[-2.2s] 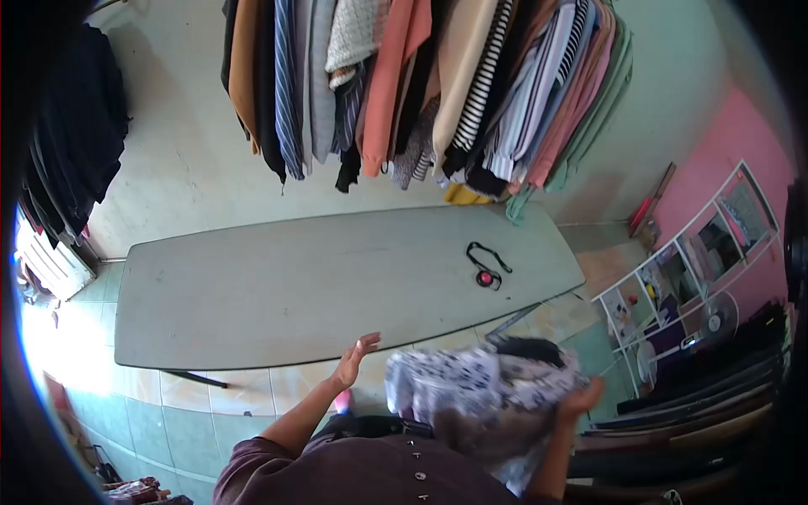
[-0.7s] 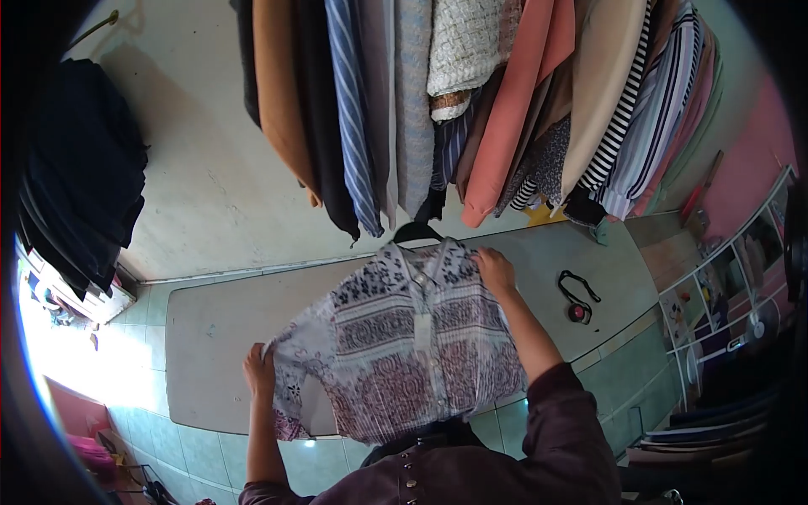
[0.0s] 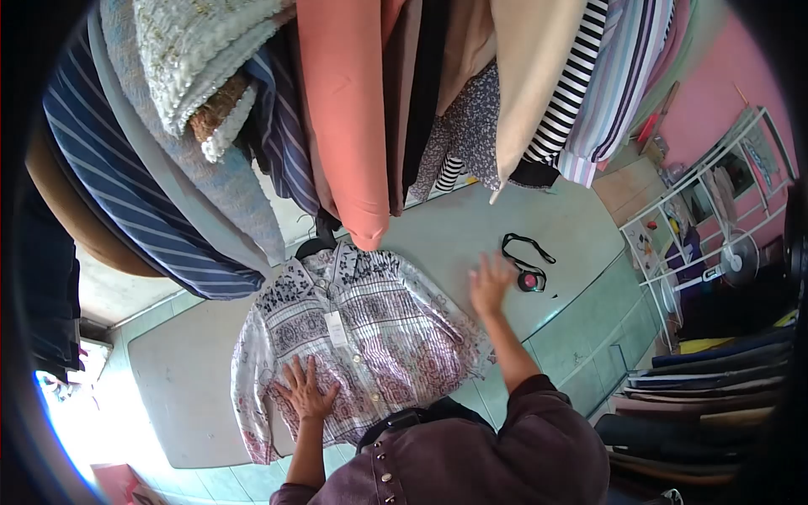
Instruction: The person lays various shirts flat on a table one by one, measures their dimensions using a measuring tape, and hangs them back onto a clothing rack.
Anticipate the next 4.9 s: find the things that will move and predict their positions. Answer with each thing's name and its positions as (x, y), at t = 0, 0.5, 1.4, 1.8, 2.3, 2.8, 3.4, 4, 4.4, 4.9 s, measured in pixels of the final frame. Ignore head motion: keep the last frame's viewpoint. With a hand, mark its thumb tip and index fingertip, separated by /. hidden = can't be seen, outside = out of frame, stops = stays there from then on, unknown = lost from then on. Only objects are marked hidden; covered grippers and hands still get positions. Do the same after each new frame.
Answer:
left hand: (339, 386)/(310, 359) (340, 386)/(309, 359) (238, 420)/(231, 416) (215, 417)/(203, 404) (278, 356)/(261, 335) (235, 349)/(244, 348) (295, 357)/(271, 334) (292, 366)/(267, 348) (303, 435)/(294, 435) (294, 436)/(293, 435)
right hand: (474, 274)/(485, 255) (470, 334)/(473, 322) (415, 325)/(422, 294) (412, 326)/(417, 294) (387, 286)/(391, 256) (386, 286)/(388, 257) (414, 302)/(424, 272) (427, 352)/(443, 324) (473, 371)/(480, 362) (474, 358)/(479, 349)

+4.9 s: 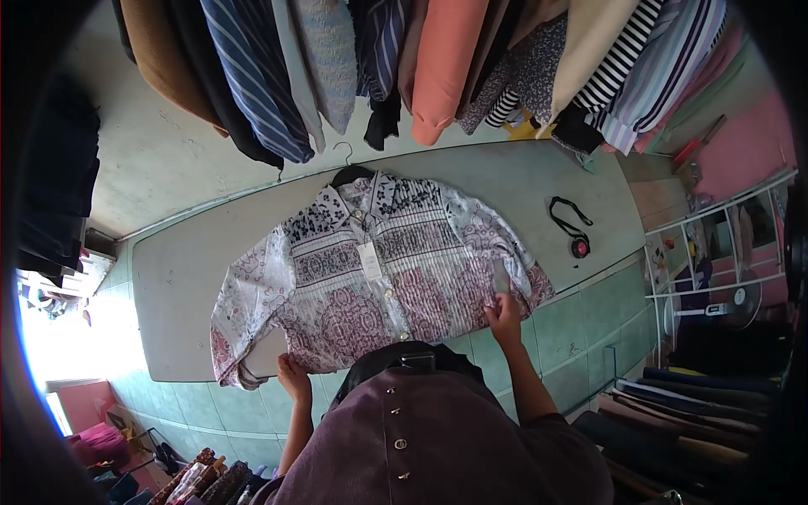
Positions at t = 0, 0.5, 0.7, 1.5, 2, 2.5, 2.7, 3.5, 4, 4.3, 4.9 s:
black and pink tape measure with strap: (579, 246) (579, 246) (579, 246) (573, 249) (672, 254) (460, 223) (453, 214) (410, 203) (461, 181) (462, 183) (425, 236)
left hand: (289, 357)/(289, 356) (327, 328)/(302, 305) (326, 327)/(302, 304) (321, 324)/(296, 303) (253, 289)/(235, 288) (274, 255)/(263, 236) (262, 252)/(244, 242) (282, 228)/(278, 231) (284, 231)/(279, 234) (284, 230)/(279, 234) (377, 249)/(363, 224)
right hand: (491, 305)/(499, 296) (474, 274)/(486, 250) (531, 250)/(540, 237) (565, 247)/(578, 246) (684, 256)/(678, 234) (454, 212)/(452, 205) (439, 215)/(449, 210) (401, 207)/(404, 204) (452, 183)/(454, 180) (452, 185)/(454, 182) (411, 240)/(418, 211)

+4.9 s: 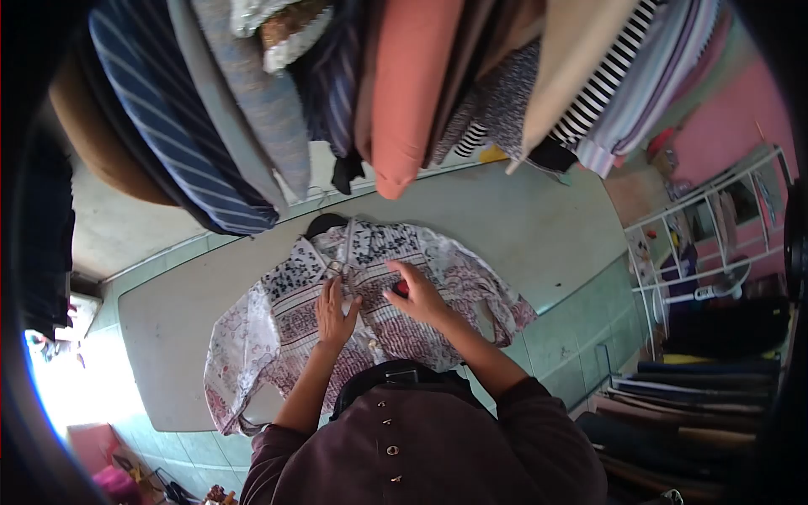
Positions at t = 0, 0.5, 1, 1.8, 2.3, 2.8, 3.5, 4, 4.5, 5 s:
white and pink patterned shirt on a black hanger: (360, 316) (366, 314) (386, 307) (389, 304) (374, 306) (376, 303) (369, 307) stops
black and pink tape measure with strap: (401, 289) (533, 363) (600, 289) (615, 237) (578, 266) (589, 281) (483, 288) (501, 312) (500, 308) (552, 279)
left hand: (356, 300)/(339, 277) (355, 314)/(338, 287) (353, 314)/(337, 286) (437, 261)/(435, 236) (437, 256)/(432, 228) unknown
right hand: (388, 294)/(392, 265) (519, 353)/(537, 340) (601, 280)/(606, 272) (606, 243)/(607, 239) (576, 265)/(571, 251) (579, 271)/(577, 276) (478, 290)/(478, 273) (494, 310)/(492, 300) (493, 309)/(494, 292) (545, 277)/(560, 261)

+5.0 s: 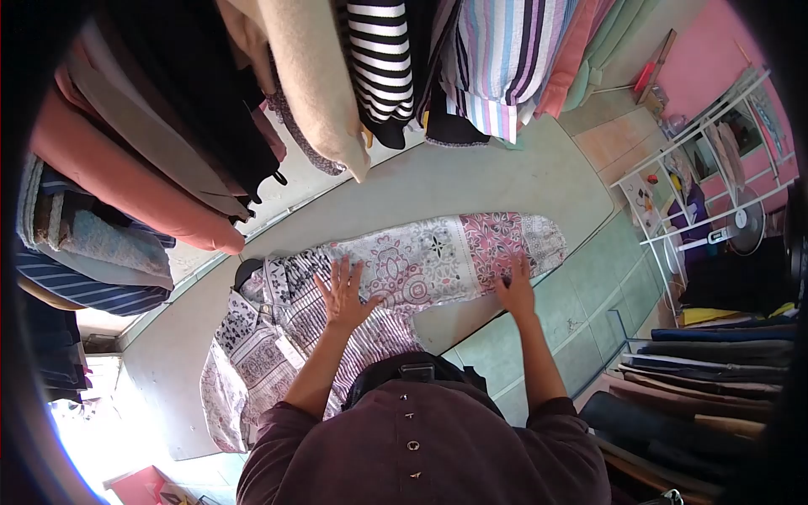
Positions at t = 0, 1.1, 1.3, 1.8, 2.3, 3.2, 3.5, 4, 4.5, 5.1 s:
black and pink tape measure with strap: (508, 279) (448, 241) (456, 233) (554, 217) (570, 225) (526, 282) (490, 306) (423, 317) (480, 282) (488, 279)
left hand: (381, 299)/(359, 262) (327, 250)/(326, 252) (316, 247)/(303, 245) (319, 251)/(316, 250) (319, 249)/(313, 250) (402, 247)/(379, 225) (380, 250)/(366, 234) (400, 304)/(398, 270) (417, 309)/(418, 260) (460, 244)/(456, 245)
right hand: (498, 279)/(515, 255) (436, 244)/(440, 240) (448, 234)/(450, 231) (548, 220)/(549, 216) (562, 229)/(564, 224) (513, 283)/(533, 248) (484, 315)/(485, 283) (427, 336)/(413, 303) (481, 278)/(475, 273) (482, 278)/(484, 268)

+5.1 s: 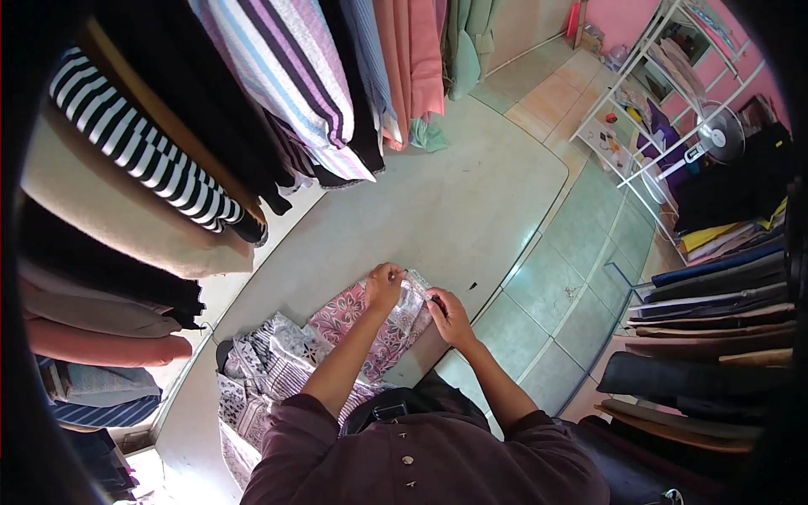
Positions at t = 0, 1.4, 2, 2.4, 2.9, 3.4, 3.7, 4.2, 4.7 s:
white and pink patterned shirt on a black hanger: (290, 394) (290, 394) (292, 418) (292, 411) (302, 406) (320, 414) stops
black and pink tape measure with strap: (437, 304) (455, 319) (366, 357) (442, 218) (362, 333) (347, 315) (440, 388) (457, 410) (447, 423)
left hand: (402, 274)/(398, 276) (281, 395)/(275, 389) (286, 449)/(264, 447) (285, 447)/(263, 445) (263, 437)/(235, 435) (257, 445)/(231, 441) outside (249, 503)/(228, 502) outside
right hand: (429, 305)/(429, 293) (455, 309)/(455, 299) (360, 364)/(352, 348) (432, 222)/(438, 203) (355, 342)/(353, 317) (342, 324)/(342, 302) (427, 385)/(431, 375) (441, 408)/(445, 399) (434, 424)/(436, 418)

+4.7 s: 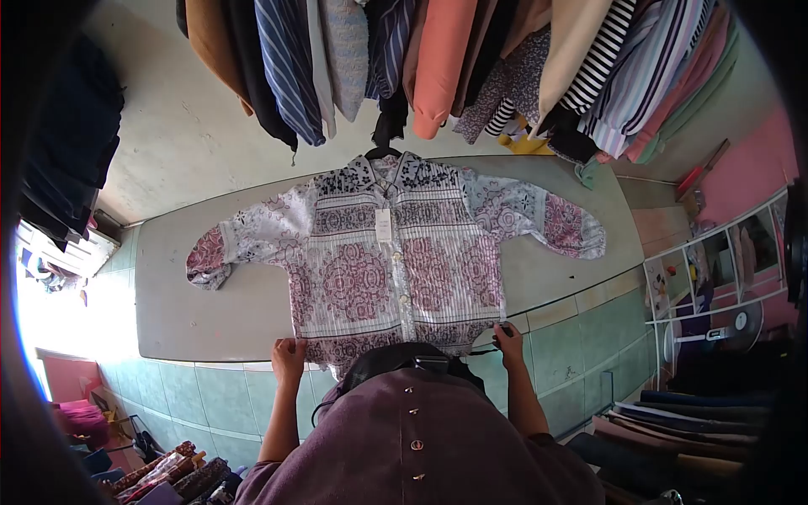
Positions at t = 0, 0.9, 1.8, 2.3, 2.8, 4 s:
white and pink patterned shirt on a black hanger: (396, 263) (397, 256) (397, 256) (397, 256) (397, 256) (388, 239)
black and pink tape measure with strap: (505, 332) (392, 304) (515, 238) (512, 238) (472, 293) (467, 189)
left hand: (303, 341)/(296, 347) (382, 312)/(384, 309) (284, 272)/(281, 278) (285, 272)/(280, 279) (386, 253)/(386, 240) (270, 279)/(260, 279)
right hand: (496, 326)/(498, 324) (379, 310)/(387, 297) (507, 240)/(509, 237) (505, 241)/(508, 237) (461, 299)/(467, 279) (458, 187)/(465, 169)

